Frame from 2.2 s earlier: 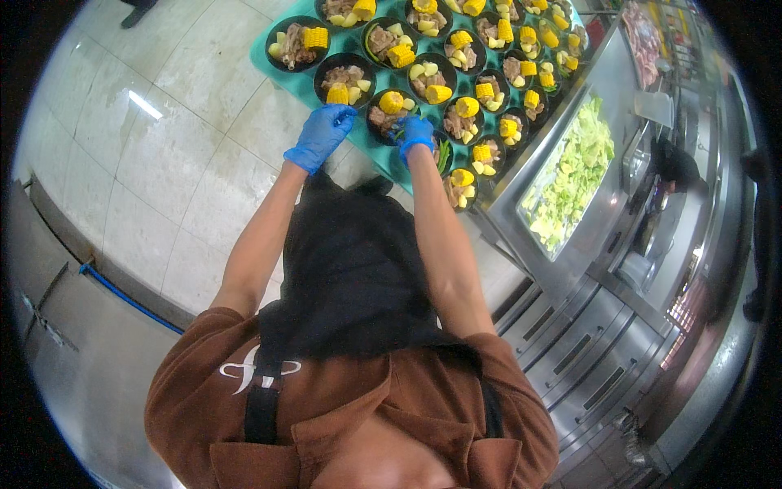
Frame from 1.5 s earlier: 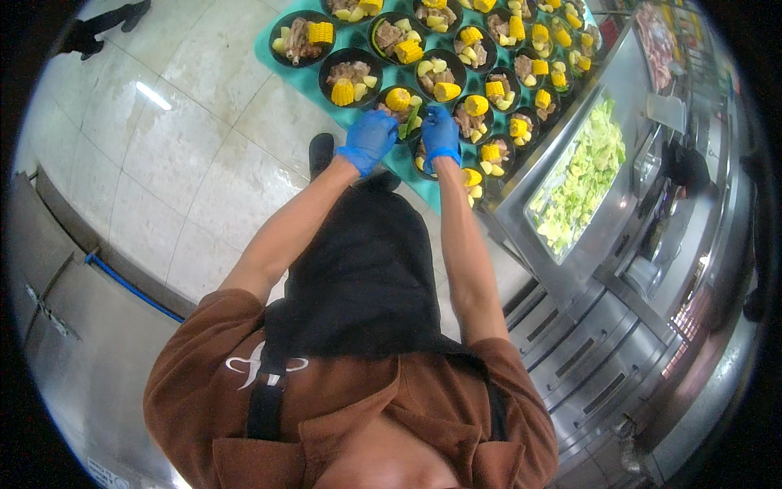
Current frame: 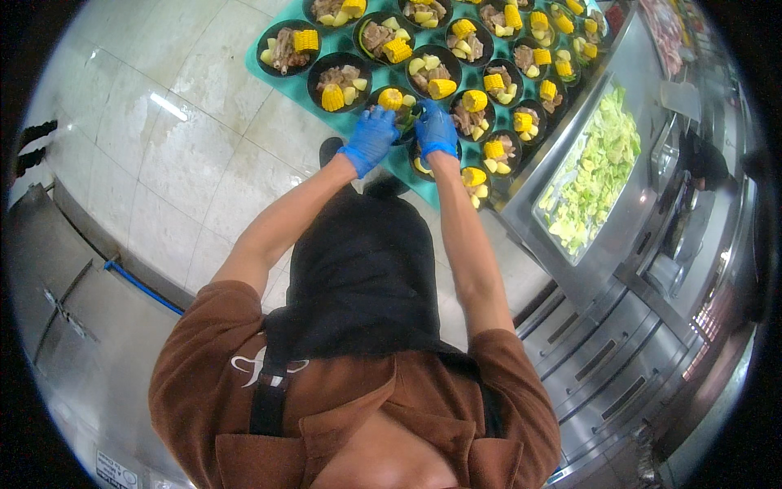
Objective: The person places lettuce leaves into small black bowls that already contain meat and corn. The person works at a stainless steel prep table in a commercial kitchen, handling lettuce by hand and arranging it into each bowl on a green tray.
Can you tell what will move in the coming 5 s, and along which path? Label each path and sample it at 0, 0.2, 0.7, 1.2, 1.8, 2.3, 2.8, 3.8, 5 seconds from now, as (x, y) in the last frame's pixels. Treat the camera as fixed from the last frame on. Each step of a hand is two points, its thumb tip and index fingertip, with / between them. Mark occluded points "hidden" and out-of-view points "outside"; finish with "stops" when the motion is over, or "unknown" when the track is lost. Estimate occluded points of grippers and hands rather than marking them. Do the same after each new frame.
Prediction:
left hand: (390, 134)/(392, 134) (386, 132)/(388, 131) (364, 126)/(369, 120) (361, 127)/(366, 118) (357, 130)/(360, 122) (357, 129)/(360, 121) (361, 130)/(363, 121) (368, 123)/(371, 112) (344, 284)/(335, 276)
right hand: (418, 121)/(422, 108) (418, 122)/(421, 109) (407, 130)/(411, 126) (424, 124)/(428, 121) (424, 112)/(426, 111) (430, 112)/(430, 110) (417, 111)/(422, 111) (506, 152)/(508, 144) (609, 153)/(607, 156)

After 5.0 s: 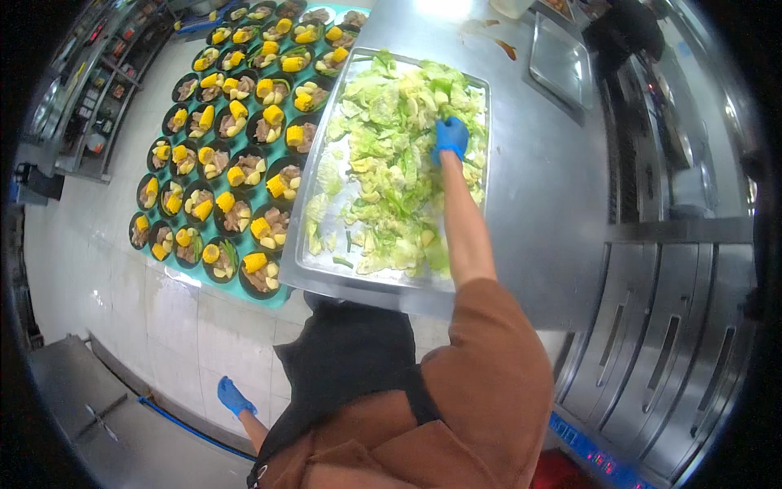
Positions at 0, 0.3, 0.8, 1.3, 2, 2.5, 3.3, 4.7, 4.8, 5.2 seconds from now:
small bunch of green beans: hidden hidden (443, 129) (417, 140) (435, 143) (393, 154) (424, 163) (402, 196) (395, 196) (319, 192)
left hand: (227, 377)/(224, 372) (263, 394)/(260, 390) (278, 400)/(275, 396) (289, 406)/(287, 402) (285, 394)/(283, 392) (291, 400)/(289, 397) (256, 405)/(257, 402) (275, 390)/(276, 387) stops
right hand: (442, 120)/(447, 125) (435, 105)/(443, 102) (439, 110)/(435, 110) (418, 144)/(420, 132) (432, 128)/(430, 126) (388, 150)/(399, 143) (426, 135)/(423, 139) (394, 189)/(403, 180) (387, 184)/(388, 181) (315, 178)/(312, 166)

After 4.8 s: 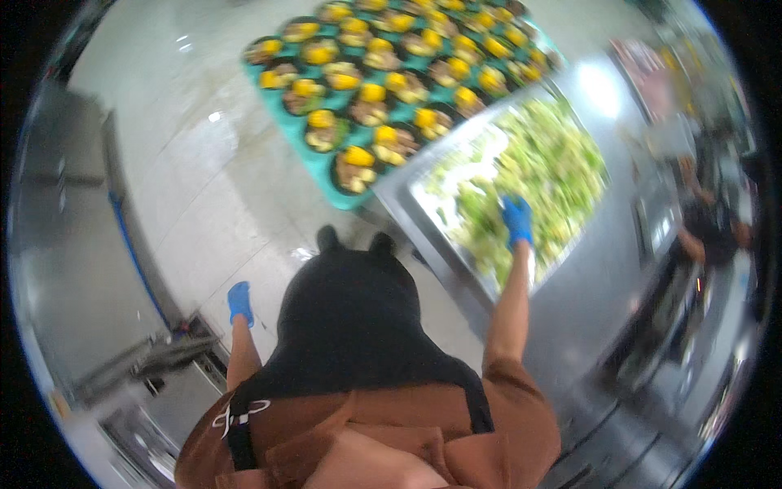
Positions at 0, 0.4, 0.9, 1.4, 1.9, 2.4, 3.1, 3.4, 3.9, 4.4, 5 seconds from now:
small bunch of green beans: (505, 208) (479, 155) (321, 75) (279, 72) stops
left hand: (244, 284)/(247, 283) (251, 286)/(251, 286) (220, 253)/(223, 255) (189, 246)/(192, 247) (187, 235)/(190, 235) (187, 240)/(191, 241) (190, 246)/(193, 246) (188, 250)/(191, 250) (189, 230)/(192, 233) (193, 205)/(194, 203) (465, 177)/(476, 168)
right hand: (504, 195)/(504, 194) (480, 143)/(481, 133) (326, 73)/(327, 72) (292, 75)/(286, 74) (297, 70)/(297, 65) (302, 69)/(298, 67) (307, 69)/(302, 68) (305, 66)/(304, 67) (290, 73)/(292, 68) (518, 235)/(526, 234) (506, 233)/(513, 233)

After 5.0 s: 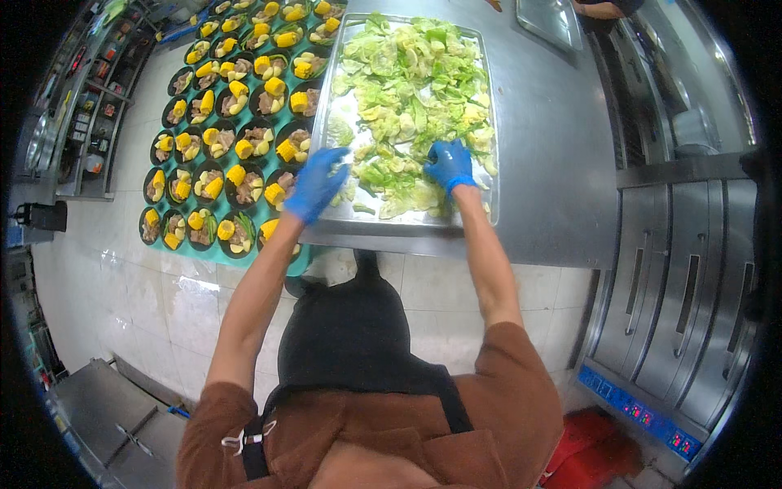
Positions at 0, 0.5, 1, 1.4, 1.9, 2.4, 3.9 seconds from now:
handful of green beans and leaves: hidden (447, 149) (477, 145) (467, 147) (446, 154) (429, 154) (395, 156)
left hand: (344, 167)/(346, 151) (394, 148)/(395, 144) (392, 154)/(390, 146) (384, 149)/(384, 144) (411, 130)/(414, 124) (405, 138)/(413, 133) (388, 178)/(376, 169)
right hand: (428, 164)/(434, 158) (432, 142)/(438, 134) (475, 145)/(478, 139) (465, 152)/(470, 147) (452, 139)/(449, 131) (444, 141)/(436, 136) (398, 136)/(396, 123)

